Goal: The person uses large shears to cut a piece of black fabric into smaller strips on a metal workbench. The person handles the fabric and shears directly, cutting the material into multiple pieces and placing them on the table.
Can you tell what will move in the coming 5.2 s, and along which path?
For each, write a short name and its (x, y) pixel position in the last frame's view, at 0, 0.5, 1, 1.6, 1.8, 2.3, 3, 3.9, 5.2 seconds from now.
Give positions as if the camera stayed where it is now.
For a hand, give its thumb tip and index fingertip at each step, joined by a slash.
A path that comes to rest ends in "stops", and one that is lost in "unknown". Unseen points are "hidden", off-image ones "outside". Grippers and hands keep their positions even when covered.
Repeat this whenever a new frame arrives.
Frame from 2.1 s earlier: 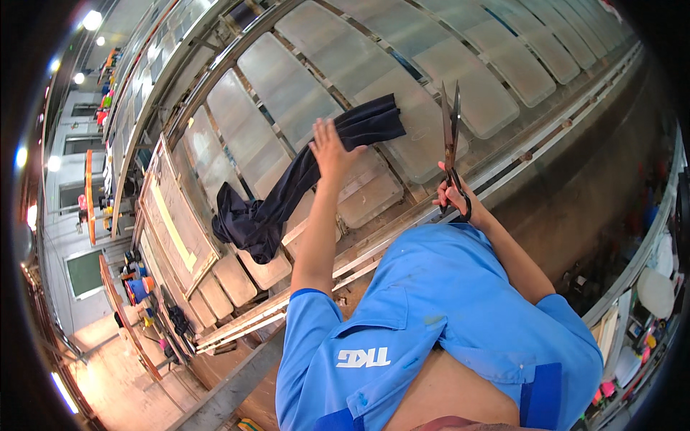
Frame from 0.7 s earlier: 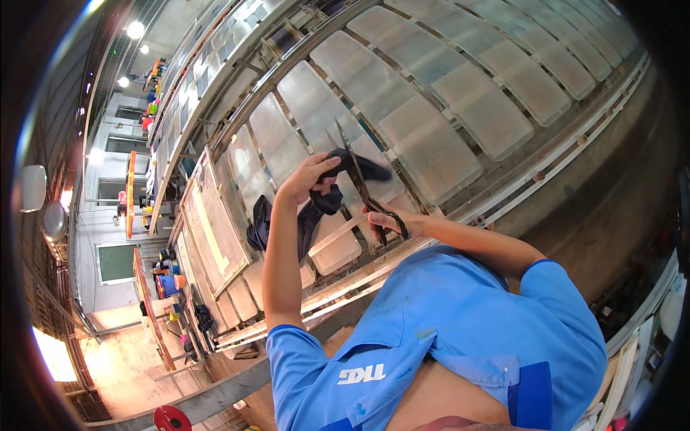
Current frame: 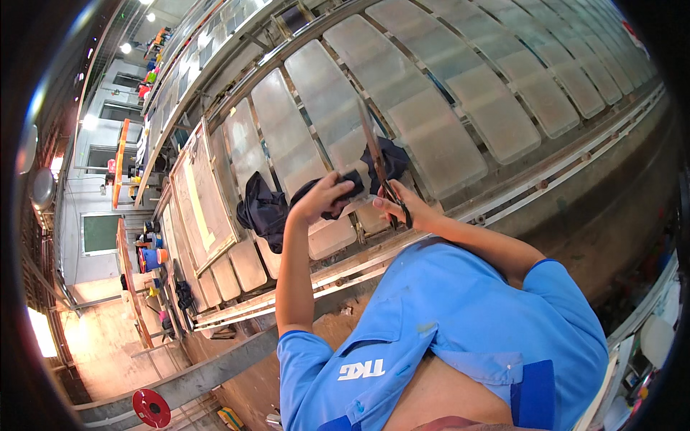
large black-handled shears: (383, 178) (420, 147) (425, 136) (383, 167) (349, 197) (344, 190) (383, 162) (375, 179) (360, 197)
long black fabric: (296, 203) (308, 199) (310, 199) (294, 189) (285, 185) (300, 202) (311, 212) (289, 192) (304, 210)
left hand: (353, 182)/(351, 185) (386, 211)/(382, 211) (379, 217)/(373, 211) (287, 128)/(287, 141) (272, 118)/(276, 129) (315, 155)/(310, 167) (361, 184)/(350, 182) (277, 138)/(288, 150) (339, 175)/(333, 185)
right hand: (374, 203)/(382, 197) (398, 183)/(402, 167) (399, 170)/(408, 152) (387, 215)/(380, 186) (362, 230)/(356, 222) (351, 208)/(350, 218) (367, 186)/(369, 182) (386, 206)/(372, 208) (368, 222)/(366, 224)

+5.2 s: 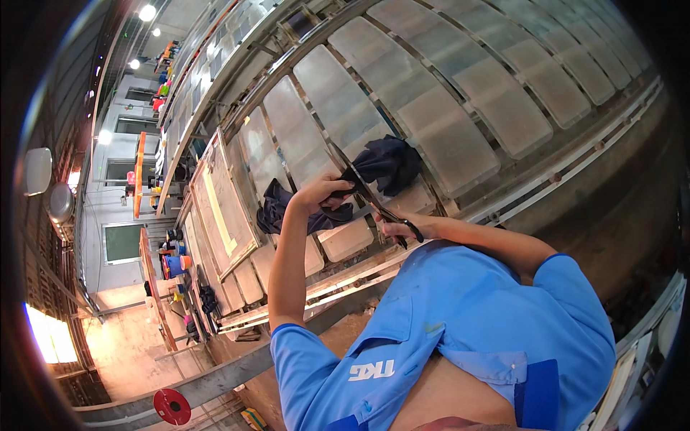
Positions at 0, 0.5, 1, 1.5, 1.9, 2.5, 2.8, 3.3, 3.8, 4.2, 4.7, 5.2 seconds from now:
large black-handled shears: (372, 199) (384, 181) (427, 141) (388, 184) (370, 190) (385, 175) (411, 163) (432, 141) (375, 202) (374, 194) stops
long black fabric: (318, 215) (319, 217) (325, 218) (308, 190) (320, 195) (321, 204) (329, 209) (340, 210) (292, 179) (320, 180) (325, 193) (305, 200)
left hand: (350, 180)/(345, 190) (359, 196)/(354, 201) (378, 232)/(382, 224) (299, 136)/(314, 150) (343, 154)/(344, 173) (357, 172)/(361, 171) (395, 219)/(382, 171) (360, 215)/(366, 212) (305, 129)/(297, 137) (335, 142)/(332, 142) (338, 161)/(331, 158) (349, 169)/(341, 173)
right hand: (380, 224)/(380, 226) (381, 211)/(387, 204) (406, 183)/(409, 167) (398, 215)/(390, 206) (377, 227)/(374, 218) (386, 207)/(390, 204) (392, 205)/(398, 185) (413, 180)/(419, 162) (384, 230)/(386, 234) (381, 231)/(370, 210) (381, 220)/(379, 222) (384, 227)/(383, 229)

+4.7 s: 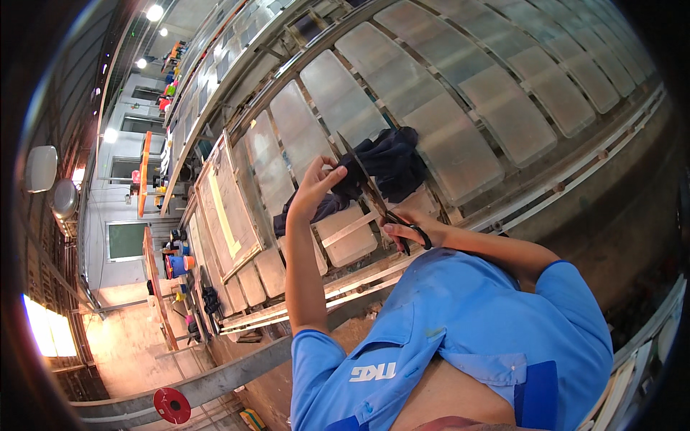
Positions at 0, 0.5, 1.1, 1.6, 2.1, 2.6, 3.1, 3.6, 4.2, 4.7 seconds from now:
large black-handled shears: (376, 199) (379, 202) (392, 191) (430, 159) (423, 161) (361, 206) (366, 214) (369, 205) (381, 201) (381, 205)
long black fabric: (331, 200) (311, 207) (317, 208) (338, 223) (330, 183) (308, 189) (306, 190) (326, 201) (335, 203) (354, 207)
left hand: (344, 169)/(338, 166) (355, 177)/(347, 181) (357, 179)/(359, 186) (396, 236)/(390, 231) (323, 174)/(328, 185) (313, 152)/(315, 166) (306, 138)/(308, 150) (343, 174)/(343, 182) (354, 170)/(349, 180) (360, 167)/(371, 183)
right hand: (386, 228)/(384, 229) (389, 235)/(388, 236) (394, 223)/(400, 215) (416, 201)/(419, 184) (421, 194)/(415, 182) (372, 238)/(366, 230) (382, 247)/(372, 233) (375, 230)/(376, 232) (387, 228)/(383, 225) (388, 240)/(385, 234)

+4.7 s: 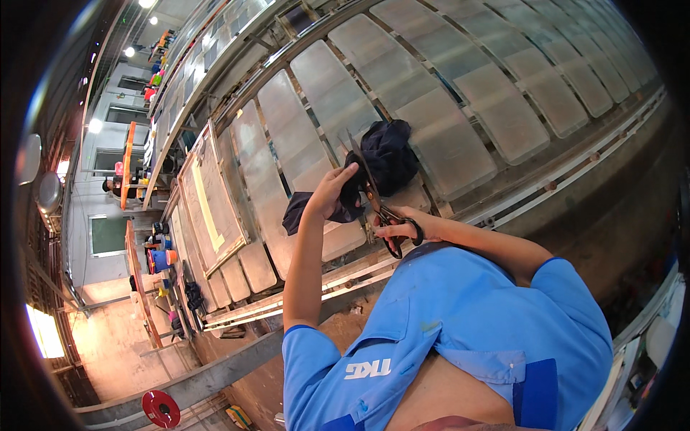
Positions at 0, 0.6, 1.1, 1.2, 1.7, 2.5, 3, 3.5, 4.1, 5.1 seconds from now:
large black-handled shears: (373, 198) (382, 203) (385, 206) (387, 207) (393, 207) (375, 207) (355, 201) (370, 209) (367, 211) (385, 181)
long black fabric: (345, 199) (351, 210) (354, 228) (354, 229) (378, 221) (365, 214) (343, 196) (355, 209) (348, 218) (368, 171)
left hand: (353, 158)/(362, 175) (386, 236)/(381, 210) (399, 250)/(389, 206) (400, 250)/(390, 204) (389, 253)/(398, 211) (384, 233)/(383, 227) (360, 221)/(358, 224) (372, 238)/(371, 238) (357, 237)/(353, 246) (366, 201)/(362, 191)
right hand: (380, 233)/(376, 228) (393, 233)/(394, 235) (401, 241)/(399, 237) (405, 243)/(402, 239) (404, 255)/(409, 249) (405, 226)/(397, 227) (384, 220)/(383, 238) (403, 238)/(399, 251) (407, 207)/(403, 223) (397, 233)/(368, 201)

